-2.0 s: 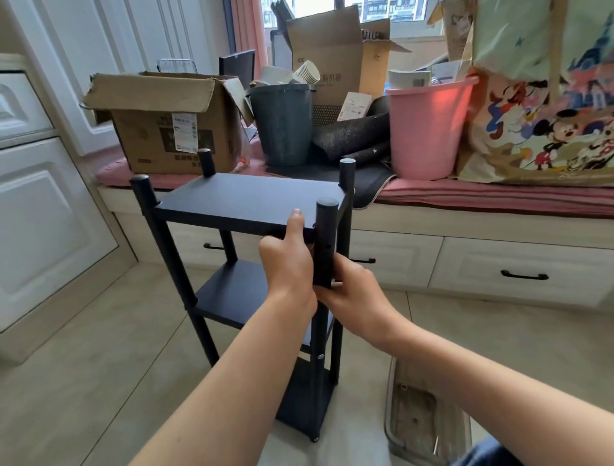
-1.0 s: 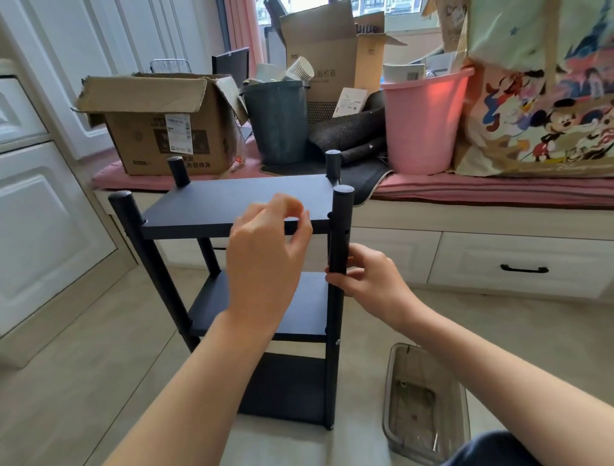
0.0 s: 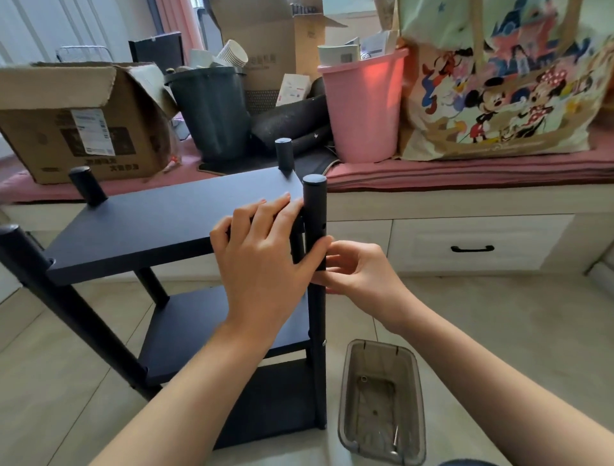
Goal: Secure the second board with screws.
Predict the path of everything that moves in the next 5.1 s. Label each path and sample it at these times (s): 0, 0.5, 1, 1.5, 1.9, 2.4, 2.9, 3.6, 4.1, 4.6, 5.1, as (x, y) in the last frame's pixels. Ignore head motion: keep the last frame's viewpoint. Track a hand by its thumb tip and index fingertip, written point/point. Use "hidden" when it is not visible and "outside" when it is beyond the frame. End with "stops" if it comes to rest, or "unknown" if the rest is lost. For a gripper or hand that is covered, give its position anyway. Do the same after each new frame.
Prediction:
black three-tier shelf rack: (225, 317) (237, 318) (243, 322) (251, 318) (244, 321) (213, 332) (182, 341) (177, 341) (183, 339) (181, 341) (185, 338)
silver screw: (395, 437) (395, 437) hidden hidden hidden (338, 295) (289, 254) (283, 261) stops
left hand: (324, 231)/(292, 201) (321, 226)/(288, 203) (319, 228)/(284, 204) (317, 229)/(284, 207) (320, 230)/(284, 204) (322, 247)/(280, 211) (274, 260)/(248, 227) (246, 232)/(281, 238) (259, 232)/(282, 238) (259, 233)/(277, 237) (258, 232)/(276, 237)
right hand: (313, 274)/(309, 255) (359, 340)/(358, 333) (391, 406)/(385, 404) (380, 406)/(373, 401) (352, 381)/(352, 382) (343, 279)/(337, 287) (318, 239)/(304, 242) (304, 265)/(301, 254) (303, 261)/(297, 253) (296, 262)/(295, 251) (294, 262)/(291, 246)

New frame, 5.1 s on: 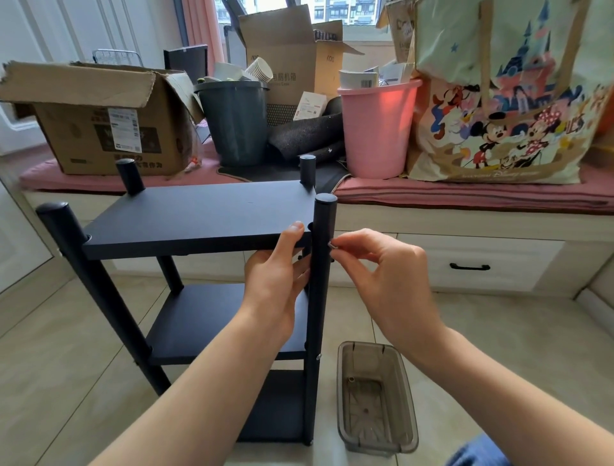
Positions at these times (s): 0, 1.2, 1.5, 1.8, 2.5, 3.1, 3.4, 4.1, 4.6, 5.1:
left hand: (300, 225)/(312, 232) (301, 226)/(313, 231) (301, 226)/(313, 233) (301, 226)/(317, 231) (305, 231)/(308, 266) (328, 245)/(302, 212) (312, 256)/(300, 213) (282, 238)/(292, 209) (289, 226)/(304, 235) (293, 228)/(318, 235)
right hand: (332, 253)/(330, 239) (326, 243)/(331, 242) (325, 244)/(331, 241) (324, 243)/(334, 240) (333, 243)/(333, 241) (334, 235)/(336, 236) (332, 239)/(322, 239) (330, 247)/(319, 247) (331, 246)/(319, 248) (331, 247)/(321, 252)

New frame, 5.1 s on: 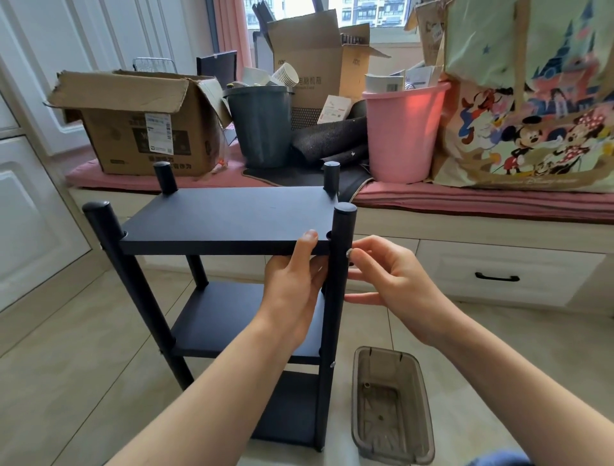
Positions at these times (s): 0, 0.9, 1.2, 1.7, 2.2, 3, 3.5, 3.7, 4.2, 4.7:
black three-tier shelf rack: (249, 311) (247, 312) (253, 310) (253, 313) (258, 313) (290, 313) (309, 310) (313, 306) (313, 309) (310, 312)
left hand: (314, 233)/(339, 240) (313, 232)/(335, 240) (317, 232)/(334, 238) (313, 235)/(327, 255) (346, 249)/(320, 219) (348, 241)/(324, 228) (347, 239)/(319, 234) (346, 241)/(322, 237) stops
right hand: (351, 252)/(341, 257) (350, 257)/(342, 258) (349, 251)/(344, 257) (349, 255)/(345, 262) (357, 255)/(352, 255) (386, 398)/(380, 394) (380, 436)/(377, 431) (363, 441)/(365, 430) (368, 434)/(362, 426) (366, 428)/(365, 422)

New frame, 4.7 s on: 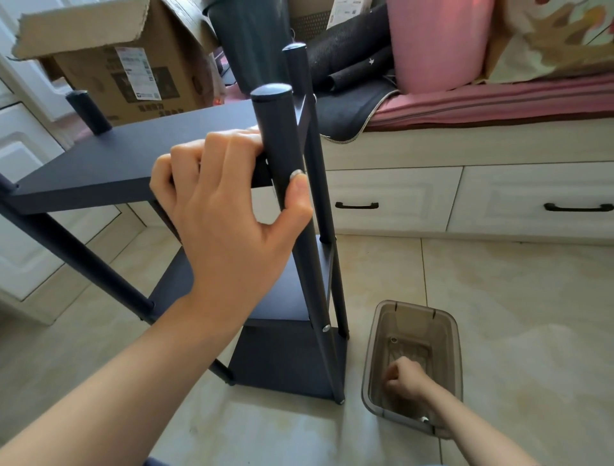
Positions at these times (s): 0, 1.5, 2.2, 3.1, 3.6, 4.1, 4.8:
black three-tier shelf rack: (240, 276) (194, 251) (49, 290) (48, 343) (120, 345) (131, 354) (124, 349)
silver screw: (296, 174) (223, 80) outside outside outside outside outside
left hand: (287, 161)/(265, 166) (273, 119)/(249, 108) outside outside (7, 412)/(41, 400) (29, 463)/(36, 429) (24, 377)/(31, 352)
right hand: (387, 385)/(387, 378) (311, 197)/(297, 214) (112, 180)/(107, 188) (13, 306)/(17, 309) (89, 335)/(99, 335) (98, 355)/(110, 352) (80, 360)/(112, 350)

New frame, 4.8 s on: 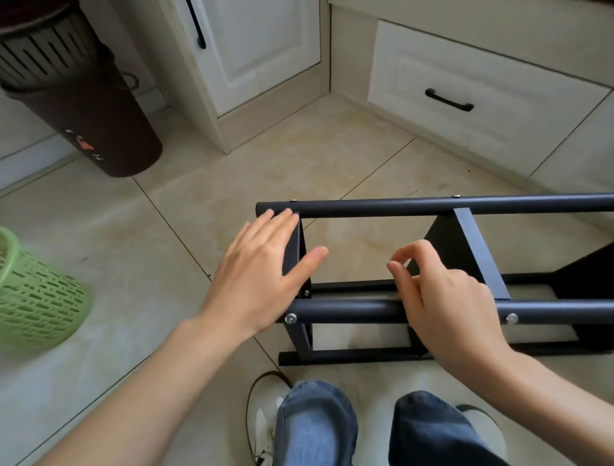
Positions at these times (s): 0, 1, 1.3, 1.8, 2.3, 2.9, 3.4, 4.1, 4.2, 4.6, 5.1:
black three-tier shelf rack: (456, 286) (449, 284) (445, 283) (445, 279) (439, 278) (436, 279) (429, 268) (427, 264) (428, 264) (443, 273) (448, 276)
silver screw: (291, 318) (291, 318) (291, 318) (288, 348) (279, 336) (275, 337) (279, 339) hidden hidden hidden hidden
small silver nut: hidden (348, 286) (345, 283) (349, 279) (341, 279) (305, 289) (304, 286) (303, 281) (303, 289) hidden hidden
left hand: (327, 248)/(297, 203) (268, 348)/(319, 227) (278, 368)/(322, 236) (282, 365)/(308, 260) (278, 348)/(312, 233) (280, 350)/(315, 237) (285, 355)/(303, 260) (289, 349)/(308, 265) (289, 348)/(309, 262) (290, 346)/(317, 262) (287, 350)/(322, 260)
right hand: (395, 267)/(396, 260) (339, 287)/(352, 287) (342, 285)/(354, 285) (342, 275)/(360, 289) (332, 277)/(351, 285) (301, 289)/(318, 287) (306, 278)/(319, 271) (301, 277)/(303, 286) (307, 291)/(303, 294) (303, 307)/(302, 304) (284, 311)/(292, 312)

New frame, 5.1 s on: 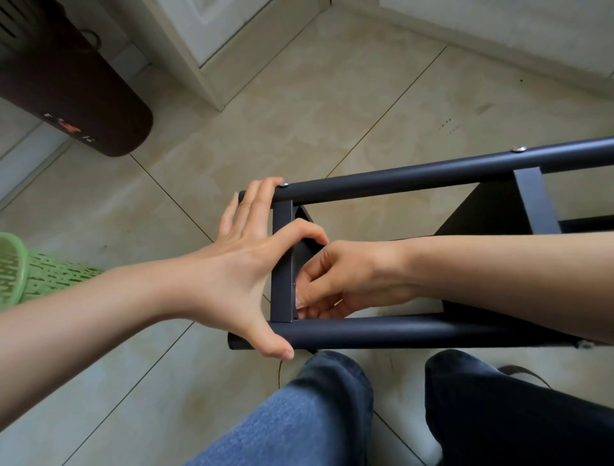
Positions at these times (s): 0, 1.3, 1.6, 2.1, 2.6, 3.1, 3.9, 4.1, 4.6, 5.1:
right hand: (292, 306)/(299, 310) (296, 309)/(302, 319) (294, 309)/(304, 320) (295, 308)/(306, 314) (291, 315)/(291, 320) (295, 307)/(297, 315) (294, 311)/(304, 319) (292, 311)/(306, 318) (289, 309)/(300, 321) (298, 307)/(305, 313)

